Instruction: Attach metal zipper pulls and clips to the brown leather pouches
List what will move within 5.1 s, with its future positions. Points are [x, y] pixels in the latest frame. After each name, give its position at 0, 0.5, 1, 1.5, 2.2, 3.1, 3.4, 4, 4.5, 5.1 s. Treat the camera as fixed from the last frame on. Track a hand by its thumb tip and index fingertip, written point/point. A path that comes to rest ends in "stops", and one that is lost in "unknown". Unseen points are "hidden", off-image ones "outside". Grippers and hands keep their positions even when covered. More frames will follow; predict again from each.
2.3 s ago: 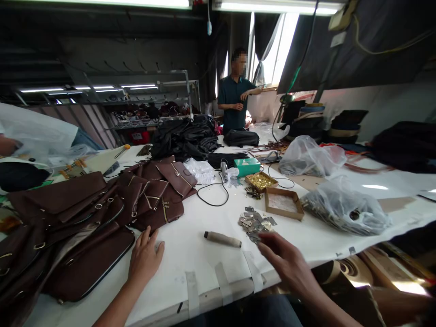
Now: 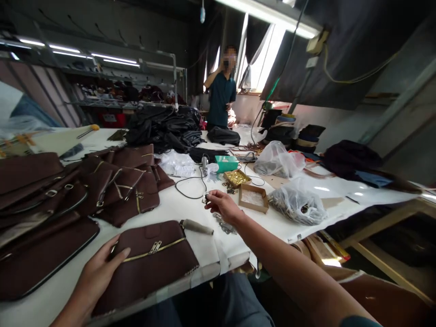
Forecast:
brown leather zipper pouch: [151, 260] [154, 252] [154, 252] [154, 252] [154, 252] [154, 252] [153, 256] [146, 271] [149, 295] [159, 317]
gold metal clip: [206, 198] [157, 278] [160, 302] [165, 311] [177, 298] [178, 294] [171, 244] [167, 246] [160, 261] [176, 282]
left hand: [126, 246]/[123, 236] [161, 285]/[157, 267] [155, 311]/[148, 281] [158, 317]/[158, 286] [176, 315]/[171, 275] [177, 312]/[177, 276] [151, 240]/[147, 227] [147, 244]/[145, 240] [148, 271]/[158, 252] [163, 288]/[178, 272]
right hand: [205, 195]/[207, 199] [160, 285]/[156, 283] [164, 314]/[171, 280] [176, 304]/[173, 292] [180, 305]/[176, 303] [180, 302]/[184, 301] [171, 248]/[174, 252] [166, 248]/[169, 252] [160, 265]/[162, 270] [178, 285]/[182, 293]

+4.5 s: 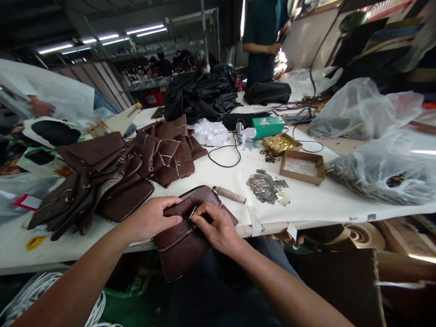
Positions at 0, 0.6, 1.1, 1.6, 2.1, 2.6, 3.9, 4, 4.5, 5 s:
brown leather zipper pouch: [187, 236] [194, 252] [200, 271] [198, 281] [196, 280] [194, 279] [186, 301] [186, 299] [194, 292] [181, 239]
gold metal clip: [193, 213] [204, 230] [209, 244] [215, 241] [217, 240] [211, 243] [187, 247] [187, 247] [187, 246] [179, 263]
left hand: [184, 219]/[192, 207] [194, 233]/[207, 224] [198, 246]/[219, 229] [206, 251]/[215, 235] [203, 255]/[206, 251] [204, 257]/[208, 245] [188, 259]/[190, 240] [186, 258]/[188, 237] [187, 254]/[188, 231] [168, 266]/[173, 242]
right hand: [193, 216]/[195, 220] [206, 233]/[210, 240] [212, 248]/[217, 253] [212, 247]/[221, 246] [214, 246]/[219, 247] [202, 253]/[215, 251] [187, 246]/[195, 252] [187, 246]/[195, 251] [190, 246]/[198, 256] [174, 283]/[180, 260]

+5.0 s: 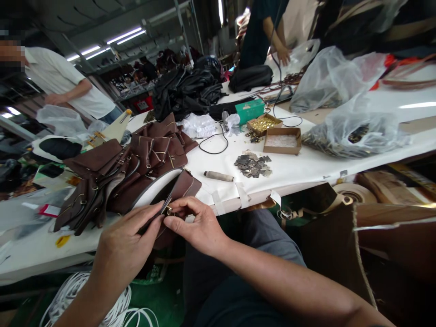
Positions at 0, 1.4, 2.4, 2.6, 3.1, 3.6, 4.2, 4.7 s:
brown leather zipper pouch: [172, 202] [199, 198] [192, 200] stops
flat metal backing plate: hidden hidden hidden [263, 174] [216, 206] stops
left hand: [161, 216]/[165, 203] [215, 222]/[216, 213] [213, 219]/[218, 209] stops
right hand: [164, 220]/[170, 211] [224, 210]/[227, 213] [263, 173]/[266, 167] [267, 173]/[267, 171] [216, 203]/[216, 204] [217, 205]/[216, 207] [218, 205]/[217, 205] [218, 198]/[217, 197]

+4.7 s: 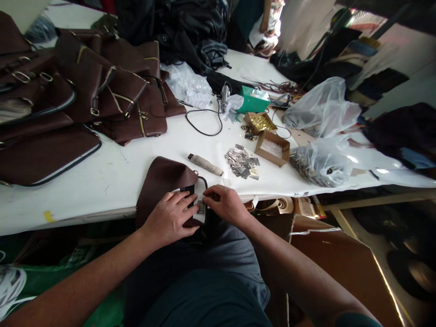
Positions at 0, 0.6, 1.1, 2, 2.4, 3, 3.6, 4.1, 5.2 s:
brown leather zipper pouch: [166, 187] [166, 188] [163, 187] [163, 186] [166, 189] [183, 230] [207, 244] [209, 241] [210, 223]
flat metal backing plate: [201, 207] [200, 207] [200, 208] [200, 208] [201, 208] [212, 234] [191, 218] [188, 214] [188, 206]
tape-wrapped hand tool: [206, 164] [219, 162] [204, 186] [205, 199] [220, 199] [226, 222] [191, 187] [202, 191] [199, 181]
left hand: [196, 221]/[200, 207] [197, 221]/[199, 207] [198, 220]/[198, 208] [196, 220]/[198, 202] [195, 221]/[199, 205] [209, 282]/[226, 271] [200, 227]/[199, 222] [199, 213]/[197, 216] [195, 205]/[199, 208]
right hand: [206, 195]/[204, 193] [224, 149]/[212, 151] [203, 161]/[206, 170] [194, 195]/[200, 208] [207, 196]/[212, 210] [223, 238]/[220, 237] [185, 200]/[189, 197] [190, 181]/[194, 191] [188, 162]/[194, 177]

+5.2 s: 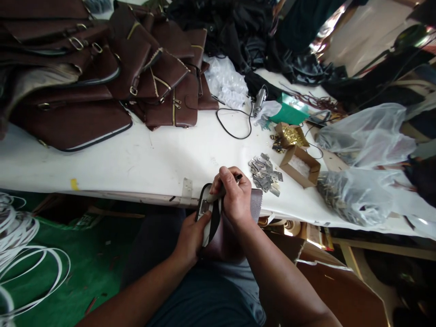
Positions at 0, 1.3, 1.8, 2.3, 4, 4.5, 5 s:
brown leather zipper pouch: [225, 232] [223, 237] [227, 232] [224, 242] hidden [330, 279] [276, 298]
tape-wrapped hand tool: [225, 187] [220, 197] [218, 200] [217, 177] [217, 167] stops
left hand: [214, 210]/[214, 213] [212, 211]/[212, 219] [213, 213]/[213, 219] [213, 225]/[211, 221] unknown
right hand: [223, 166]/[222, 182] [209, 192]/[212, 203] [209, 199]/[213, 207] [217, 184]/[212, 184] unknown

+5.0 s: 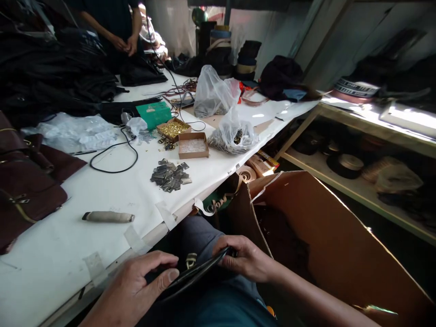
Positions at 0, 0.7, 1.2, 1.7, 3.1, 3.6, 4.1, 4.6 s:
brown leather zipper pouch: [194, 275] [206, 278] [204, 294] [204, 288] [189, 283] [189, 282] [192, 277] [201, 285]
gold metal clip: [191, 261] [192, 273] hidden hidden hidden hidden hidden hidden
small white tape piece: hidden [197, 203] [196, 204] [195, 213] hidden hidden hidden hidden
left hand: [173, 271]/[177, 260] [184, 290]/[193, 279] [176, 277]/[189, 275] [173, 282]/[190, 285] [190, 270]/[191, 256] [191, 258]/[193, 256] [195, 252]/[196, 254] [200, 261]/[203, 266]
right hand: [219, 261]/[216, 259] [197, 205]/[202, 205] [198, 205]/[201, 209] [197, 214]/[202, 217] [186, 258]/[192, 249] [193, 255]/[201, 249] [195, 253]/[201, 246] [217, 281]/[223, 280]

